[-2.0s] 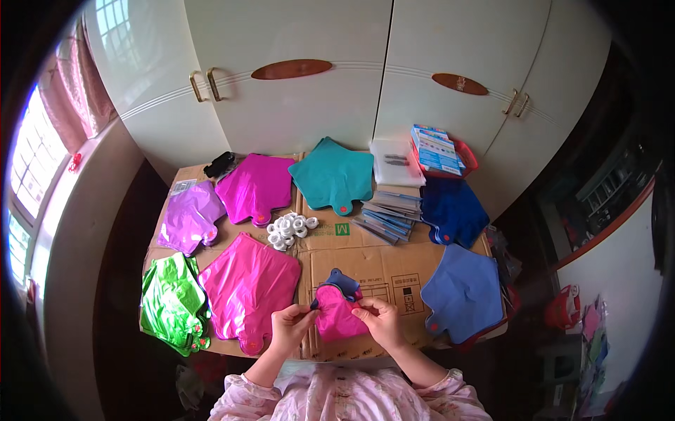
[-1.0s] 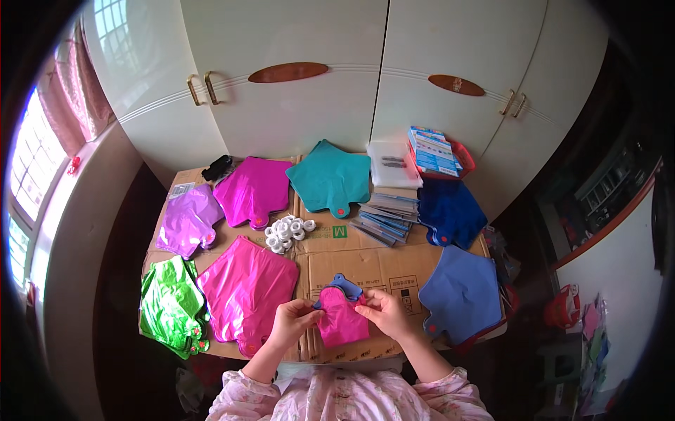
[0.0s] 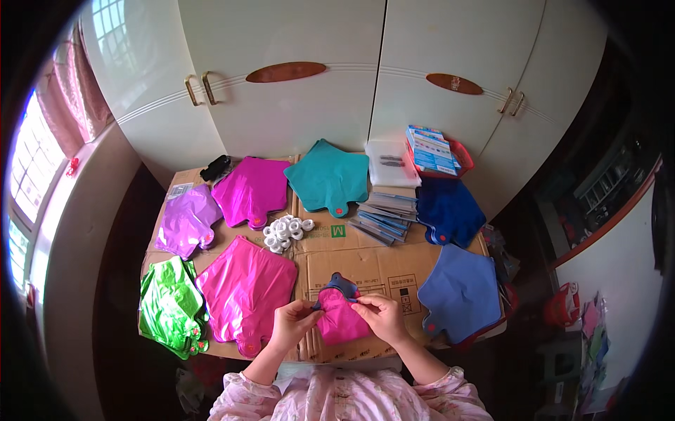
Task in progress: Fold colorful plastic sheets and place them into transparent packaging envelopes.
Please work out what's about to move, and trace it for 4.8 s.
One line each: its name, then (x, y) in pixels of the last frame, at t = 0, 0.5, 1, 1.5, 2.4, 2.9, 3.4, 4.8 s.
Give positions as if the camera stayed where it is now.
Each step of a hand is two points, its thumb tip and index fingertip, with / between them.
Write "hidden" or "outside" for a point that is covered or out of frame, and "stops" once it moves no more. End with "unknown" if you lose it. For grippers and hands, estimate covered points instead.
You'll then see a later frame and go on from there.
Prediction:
folded pink and blue foil balloons: (342, 314) (344, 314) (349, 321) (349, 323) (344, 323) (344, 330) hidden (353, 352)
left hand: (320, 312)/(318, 308) (327, 308)/(323, 300) (323, 315)/(324, 310) (326, 327)/(324, 325) (313, 329)/(319, 316) (359, 240)/(360, 237) (371, 239)/(369, 239) (321, 288)/(333, 284)
right hand: (354, 307)/(356, 299) (358, 297)/(358, 294) (361, 299)/(360, 297) (357, 301)/(348, 293) (361, 323)/(350, 306) (347, 351)/(347, 320) unknown

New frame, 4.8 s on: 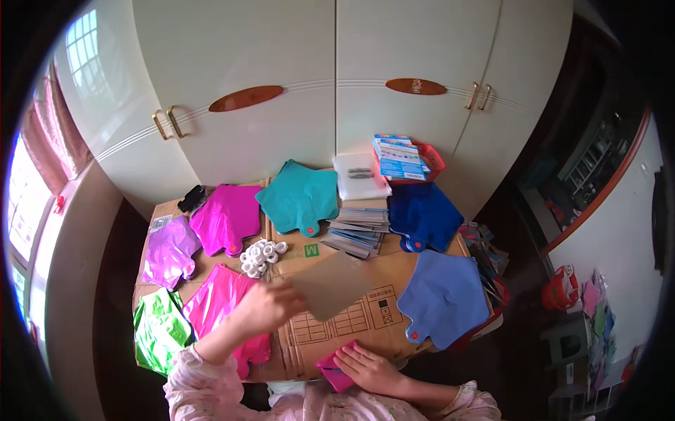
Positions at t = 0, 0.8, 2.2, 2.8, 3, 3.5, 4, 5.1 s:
folded pink and blue foil balloons: (340, 367) (317, 320) (326, 322) (321, 319) (324, 320) (323, 320) (326, 321) (320, 322)
backing card with blue barcode strip: (331, 285) (333, 297) (326, 316) (321, 323) (323, 318) (321, 313) hidden (323, 311)
small white ribbon roll: hidden hidden hidden hidden (258, 263) (321, 295) (323, 295) hidden
left hand: (295, 310)/(306, 305) (306, 352)/(300, 333) (329, 367)/(335, 344) (344, 374)/(341, 342) stops
right hand: (351, 374)/(341, 356) (317, 317)/(325, 298) (331, 328)/(310, 310) (251, 271)/(253, 269) (258, 269)/(258, 267) (330, 302)/(332, 294) (322, 307)/(321, 288) (323, 315)/(320, 317)

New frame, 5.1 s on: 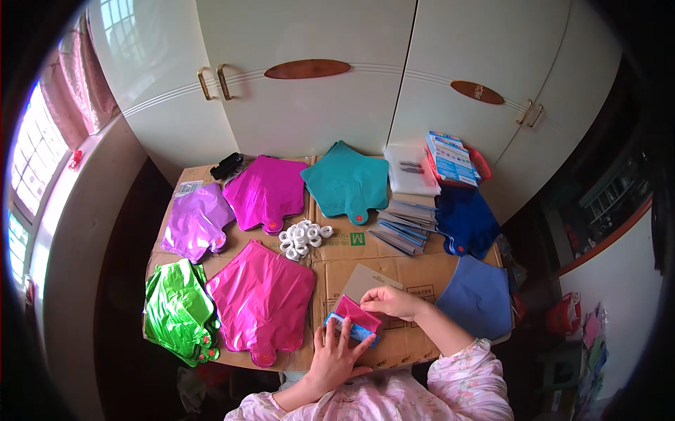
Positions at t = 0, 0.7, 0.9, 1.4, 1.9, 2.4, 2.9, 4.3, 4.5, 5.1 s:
folded pink and blue foil balloons: (356, 314) (359, 312) (359, 312) (361, 311) (362, 312) (361, 311) (360, 310) (347, 309) (346, 307) (332, 336)
backing card with blue barcode strip: (362, 303) (361, 303) (361, 303) (361, 303) (365, 303) (365, 303) (364, 301) (353, 300) (352, 299) (339, 327)
transparent packaging envelope: hidden hidden hidden hidden (406, 168) (407, 167) (409, 170) (403, 303) (401, 306) (387, 298)
left hand: (370, 369)/(375, 336) (369, 364)/(373, 334) (353, 351)/(360, 330) (355, 346)/(364, 329) (354, 341)/(363, 325) (356, 340)/(364, 325) (358, 336)/(364, 324) (338, 334)/(347, 321) (336, 332)/(345, 319) (325, 358)/(331, 350)
right hand: (362, 307)/(357, 308) (363, 307)/(360, 304) (365, 307)/(365, 293) (370, 304)/(371, 299) (416, 193)/(408, 177) (412, 191)/(412, 188) (413, 194)/(418, 194) (393, 308)/(396, 292) (387, 319)/(393, 300) (386, 321)/(388, 309)

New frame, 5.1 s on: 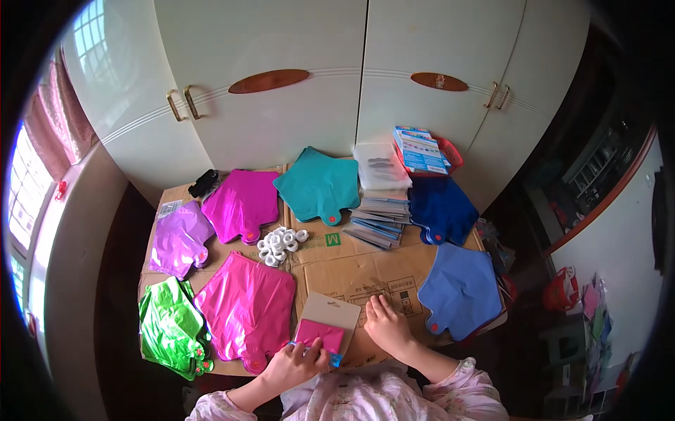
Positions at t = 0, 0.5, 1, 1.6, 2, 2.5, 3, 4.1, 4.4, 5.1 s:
folded pink and blue foil balloons: (319, 337) (339, 344) (347, 326) (352, 319) (353, 315) (353, 304) (351, 303) (347, 296) (342, 295) (344, 290)
backing card with blue barcode strip: (324, 327) (342, 333) (352, 316) (355, 310) (357, 304) (355, 296) (354, 289) (349, 281) (344, 280) (344, 276)
transparent packaging envelope: (369, 295) (366, 291) (366, 287) (362, 288) (363, 284) (360, 282) (357, 274) (350, 275) (344, 278) (344, 277)
left hand: (315, 360)/(319, 351) (331, 366)/(339, 359) (345, 352)/(351, 341) (347, 343)/(355, 333) (349, 340)/(357, 328) (349, 337)/(356, 320) (323, 319)/(328, 311) (329, 315)/(329, 313) (326, 316)/(325, 313) (330, 317)/(324, 319)
right hand: (371, 318)/(372, 305) (364, 315)/(367, 314) (365, 317)/(365, 315) (390, 306)/(397, 289) (373, 319)/(367, 309) (370, 322)/(363, 313) (371, 320)/(365, 314) (368, 311)/(366, 314) (363, 318)/(359, 314) (362, 315)/(359, 313)

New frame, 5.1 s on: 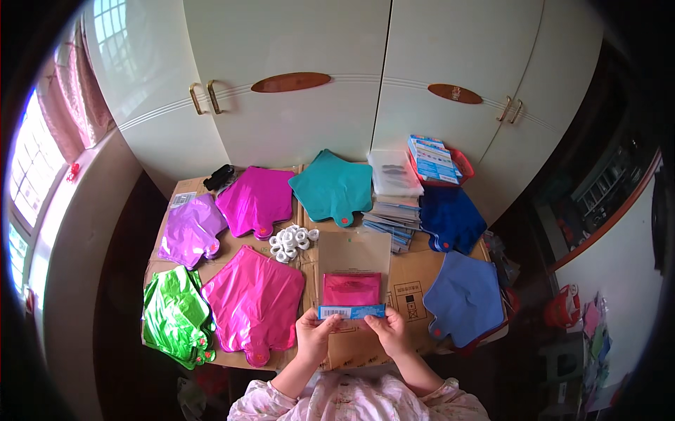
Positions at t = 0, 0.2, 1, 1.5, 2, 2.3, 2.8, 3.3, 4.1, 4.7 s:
folded pink and blue foil balloons: (352, 289) (355, 291) (331, 322) (332, 330) (346, 305) (349, 303) (351, 302) (350, 304) (343, 297) (346, 296)
backing card with blue barcode strip: (353, 276) (357, 276) (342, 312) (346, 320) (351, 298) (353, 296) (354, 298) (352, 300) (350, 291) (345, 288)
transparent packaging envelope: (353, 276) (357, 276) (344, 312) (346, 320) (351, 299) (353, 298) (354, 298) (352, 300) (350, 293) (345, 291)
left hand: (336, 315)/(331, 316) (338, 318)/(334, 310) (316, 333)/(317, 331) (313, 339)/(315, 334) (320, 326)/(305, 309) (337, 332)/(337, 318) (337, 331)/(338, 319) (337, 330)/(338, 319) (330, 332)/(336, 316) (334, 326)/(343, 312)
right hand: (368, 315)/(365, 313) (368, 316)/(365, 313) (383, 295)/(380, 291) (391, 309)/(383, 304) (377, 280)/(376, 278) (371, 281)/(365, 268) (357, 285)/(344, 280) (355, 286)/(346, 280) (340, 307)/(328, 282) (401, 213)/(397, 211)

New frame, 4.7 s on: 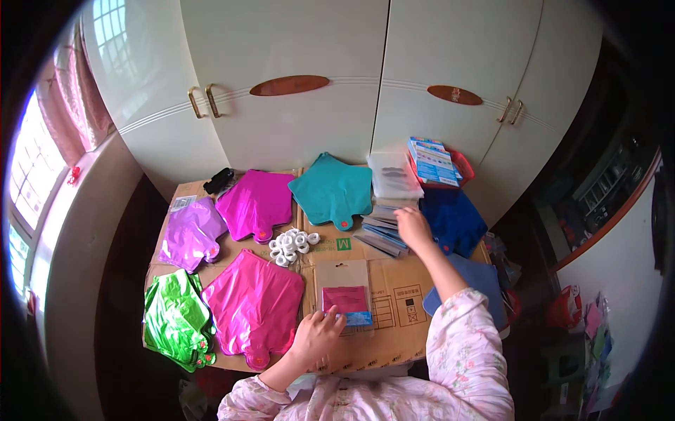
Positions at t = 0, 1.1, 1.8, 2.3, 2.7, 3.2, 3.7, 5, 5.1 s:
left hand: (333, 330)/(341, 316) (334, 327)/(335, 320) (336, 330)/(335, 325) (337, 332)/(335, 326) (336, 332)/(335, 326) (345, 338)/(346, 331) (366, 335)/(366, 328) (319, 337)/(315, 335) (319, 333)/(314, 333)
right hand: (400, 216)/(395, 214) (391, 314)/(384, 315) (369, 342)/(368, 335) (371, 353)/(367, 334) (371, 325)/(366, 314) (377, 320)/(368, 314) (382, 322)/(368, 315) (367, 327)/(370, 322) (365, 325)/(371, 322)

